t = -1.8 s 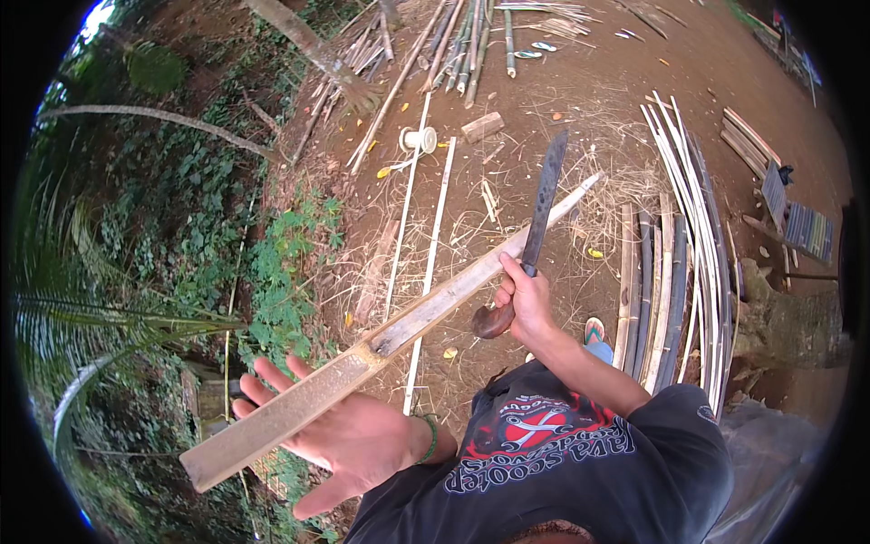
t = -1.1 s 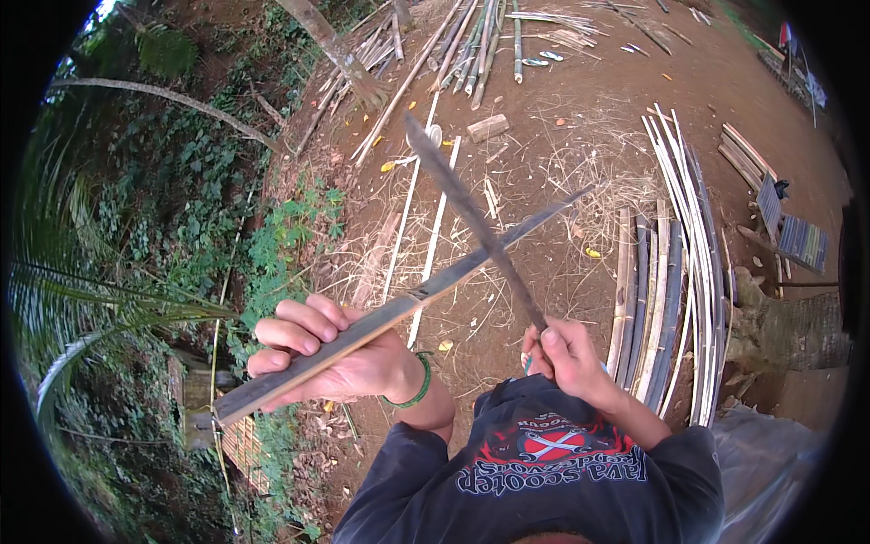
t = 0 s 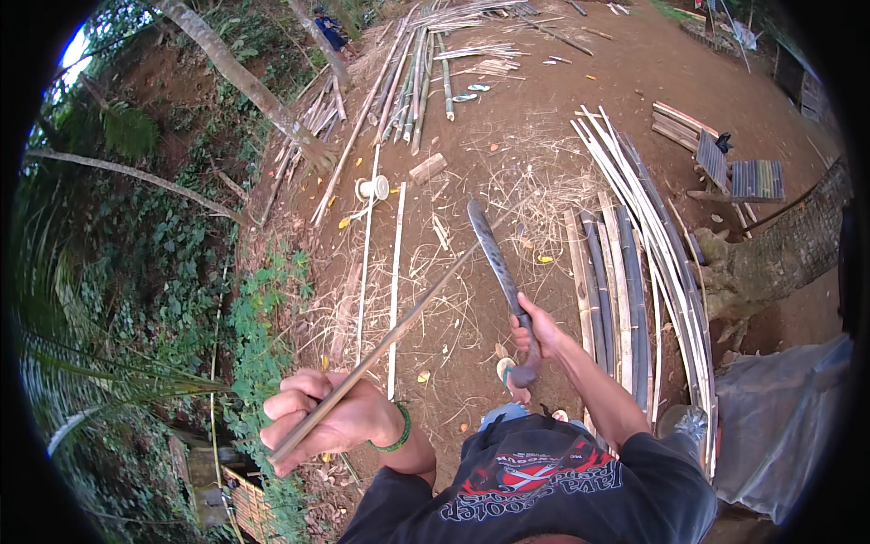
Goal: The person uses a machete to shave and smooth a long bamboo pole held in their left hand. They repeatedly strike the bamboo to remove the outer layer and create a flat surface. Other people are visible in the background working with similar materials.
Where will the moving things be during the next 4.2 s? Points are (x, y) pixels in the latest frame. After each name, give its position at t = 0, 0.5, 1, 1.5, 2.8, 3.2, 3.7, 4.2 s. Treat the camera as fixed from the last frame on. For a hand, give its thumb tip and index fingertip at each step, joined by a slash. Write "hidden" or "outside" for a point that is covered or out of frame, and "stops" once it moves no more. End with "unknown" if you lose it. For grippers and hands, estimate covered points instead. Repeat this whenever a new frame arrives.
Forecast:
long split bamboo strip: (417, 307) (424, 298) (406, 291) (394, 303) (410, 367) (436, 364) (446, 363) (443, 321)
machete with curved wooden handle: (506, 283) (509, 255) (482, 271) (470, 289) (494, 309) (465, 294) (472, 307) (383, 353)
left hand: (282, 477)/(300, 421) (276, 475)/(299, 413) (253, 449)/(276, 401) (258, 442)/(284, 400) (307, 485)/(323, 425) (323, 454)/(308, 416) (348, 481)/(350, 433) (323, 463)/(342, 419)
right hand: (521, 294)/(518, 324) (524, 262)/(518, 291) (502, 284)/(499, 317) (498, 304)/(497, 339) (511, 345)/(500, 369) (493, 394)/(502, 350) (492, 361)/(489, 347) (477, 379)/(469, 368)

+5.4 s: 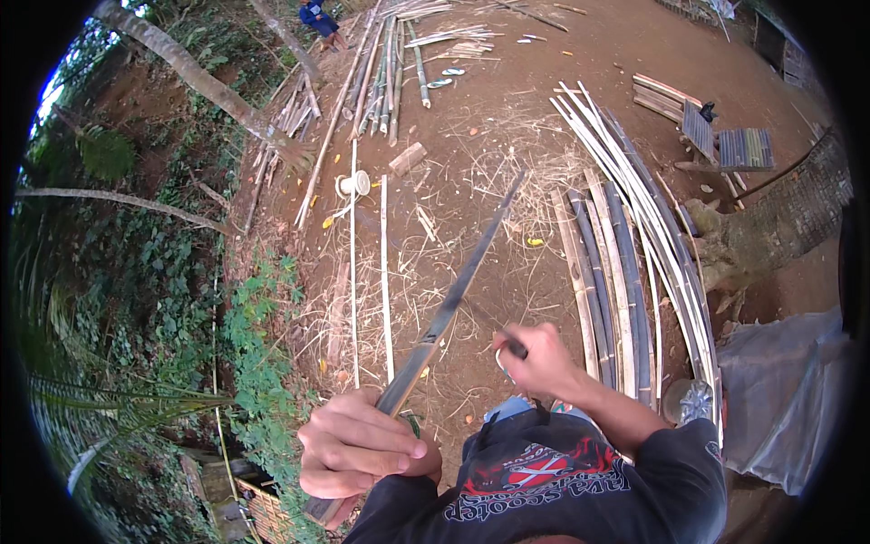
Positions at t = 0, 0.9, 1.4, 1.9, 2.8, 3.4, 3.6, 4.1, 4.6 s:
long split bamboo strip: (444, 316) (437, 319) (447, 317) (445, 283) (424, 254) (426, 248) (425, 245) (396, 231) (375, 235)
machete with curved wooden handle: (478, 316) (397, 360) (498, 279) (505, 262) (459, 271) (425, 303) (462, 274) (444, 269) (450, 203)
left hand: (328, 520)/(360, 478) (327, 522)/(360, 480) (327, 522)/(358, 484) (306, 509)/(342, 476) (263, 499)/(277, 452) (266, 494)/(278, 441) (251, 489)/(271, 442) (198, 437)/(225, 403) (170, 414)/(185, 379)
right hand: (503, 350)/(499, 344) (491, 373)/(488, 366) (517, 333)/(515, 330) (519, 300)/(518, 300) (480, 297)/(477, 293) (472, 319)/(474, 316) (491, 293)/(492, 291) (483, 280)/(481, 278) (437, 207)/(436, 218)

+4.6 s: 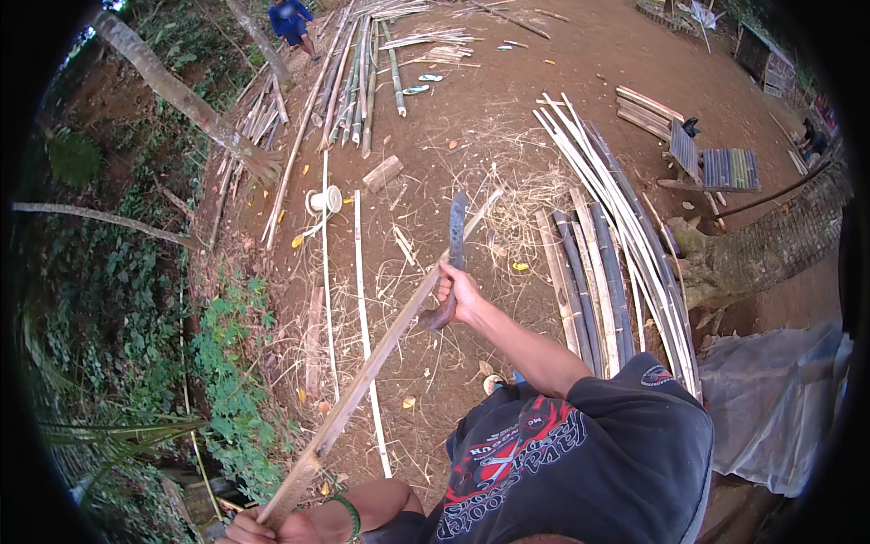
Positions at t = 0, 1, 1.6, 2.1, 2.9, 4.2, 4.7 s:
long split bamboo strip: (394, 333) (431, 145) (370, 131) (380, 120) (413, 93) (418, 89) (415, 99)
machete with curved wooden handle: (455, 258) (451, 169) (430, 158) (433, 156) (453, 150) (439, 169) (468, 156)
left hand: outside (249, 442)/(125, 315) (298, 190)/(311, 168) (283, 167)/(319, 157) (331, 68)/(361, 71) (350, 11)/(376, 26) (352, 2)/(364, 17)
right hand: (441, 263)/(440, 275) (432, 179)/(435, 182) (443, 193)/(446, 199) (445, 189)/(451, 194) (465, 169)/(474, 176) (473, 165)/(479, 170) (476, 167)/(484, 174)

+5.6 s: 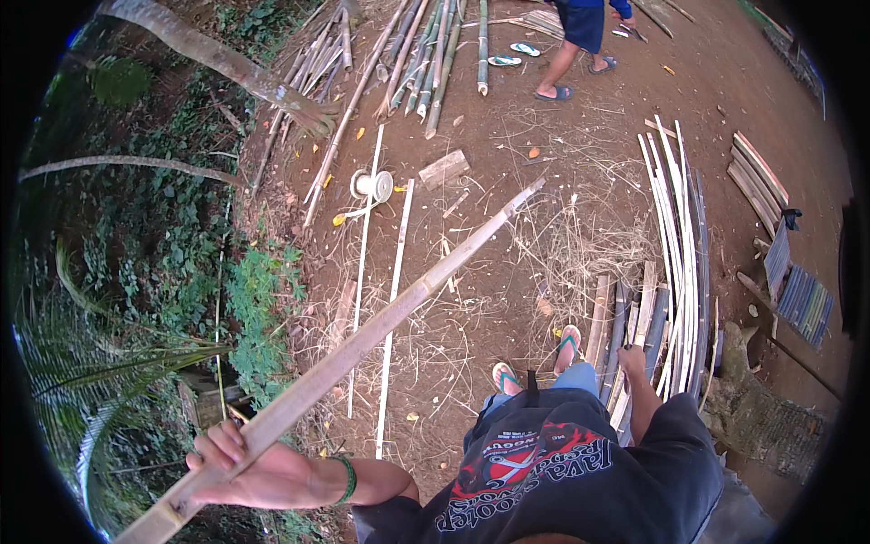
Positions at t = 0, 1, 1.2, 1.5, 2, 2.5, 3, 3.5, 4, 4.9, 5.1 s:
long split bamboo strip: (377, 329) (455, 339) (460, 324) (474, 310) (471, 293) (487, 291) (479, 285) (468, 287) (487, 288) (450, 305) (452, 327)
machete with curved wooden handle: (627, 333) (449, 350) (520, 268) (512, 286) (532, 250) (550, 226) (542, 241) (525, 287) (539, 238) (549, 268) (516, 288)
left hand: (194, 504)/(214, 474) outside outside outside outside outside outside outside/(257, 539) outside outside/(239, 528) outside/(247, 538)
right hand: (619, 345)/(623, 352) (516, 350)/(521, 346) (543, 302)/(549, 304) (545, 302)/(549, 300) (552, 286)/(557, 286) (565, 258)/(568, 260) (559, 268)/(563, 267) (547, 311)/(553, 313) (553, 271)/(558, 273) (568, 316)/(576, 320) (535, 325)/(546, 327)

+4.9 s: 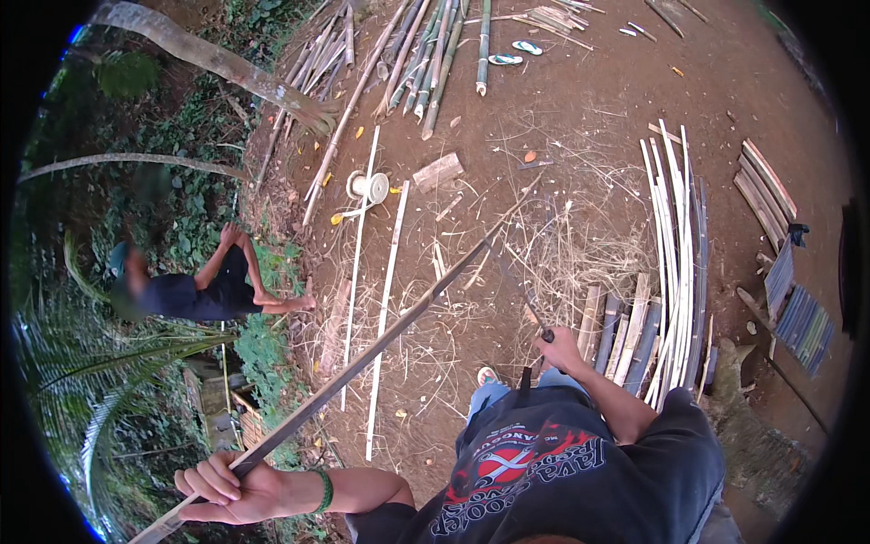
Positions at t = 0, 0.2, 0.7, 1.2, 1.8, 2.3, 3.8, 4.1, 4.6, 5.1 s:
long split bamboo strip: (381, 344) (369, 369) (380, 391) (412, 381) (426, 353) (415, 343) (364, 368) (352, 387) (334, 390) (323, 400)
machete with curved wooden handle: (519, 290) (469, 317) (498, 311) (485, 329) (459, 332) (513, 288) (495, 290) (428, 351) (476, 300) (470, 296)
left hand: (185, 517)/(204, 501) (203, 534)/(205, 507) outside/(235, 527) outside outside outside/(226, 541) (201, 522)/(207, 500) (211, 528)/(208, 502) (209, 517)/(204, 484) (208, 513)/(205, 479)
right hand: (535, 339)/(544, 343) (484, 354)/(498, 356) (511, 347)/(517, 351) (512, 359)/(519, 359) (511, 355)/(519, 357) (521, 322)/(530, 327) (510, 302)/(519, 327) (473, 355)/(490, 380) (494, 312)/(505, 336) (494, 307)/(504, 332)

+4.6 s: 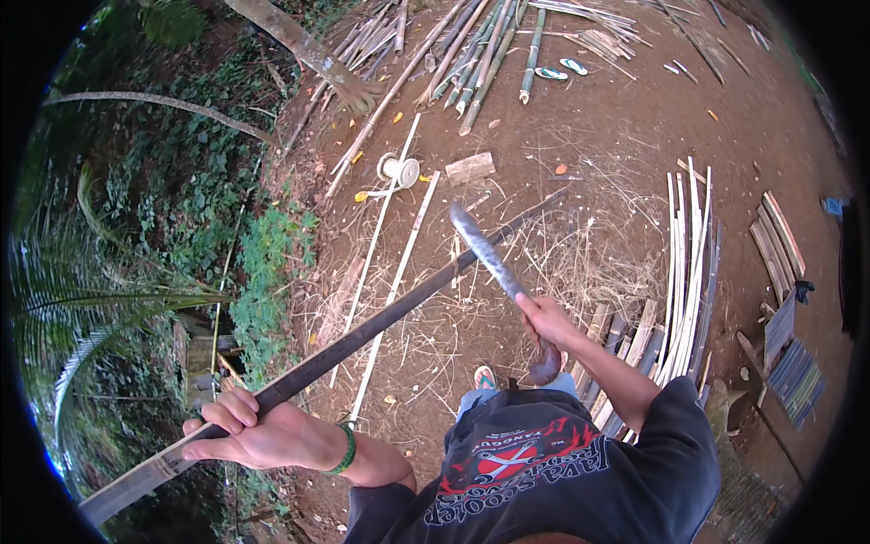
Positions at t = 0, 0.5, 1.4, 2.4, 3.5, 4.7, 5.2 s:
long split bamboo strip: (370, 329) (355, 338) (292, 382) (275, 403) (274, 392) (353, 360) (402, 351)
machete with curved wooden handle: (506, 280) (502, 275) (476, 292) (475, 327) (363, 375) (495, 309) (555, 270)
left hand: (187, 457)/(191, 415) (186, 453)/(194, 410) (201, 439)/(209, 405) (218, 443)/(227, 411) (222, 427)/(234, 399) (223, 460)/(242, 433) (229, 490)/(258, 466)
right hand: (522, 295)/(528, 320) (523, 290)/(528, 316) (498, 318)/(502, 343) (483, 346)/(487, 371) (387, 394)/(402, 418) (503, 336)/(502, 325) (554, 292)/(560, 293)

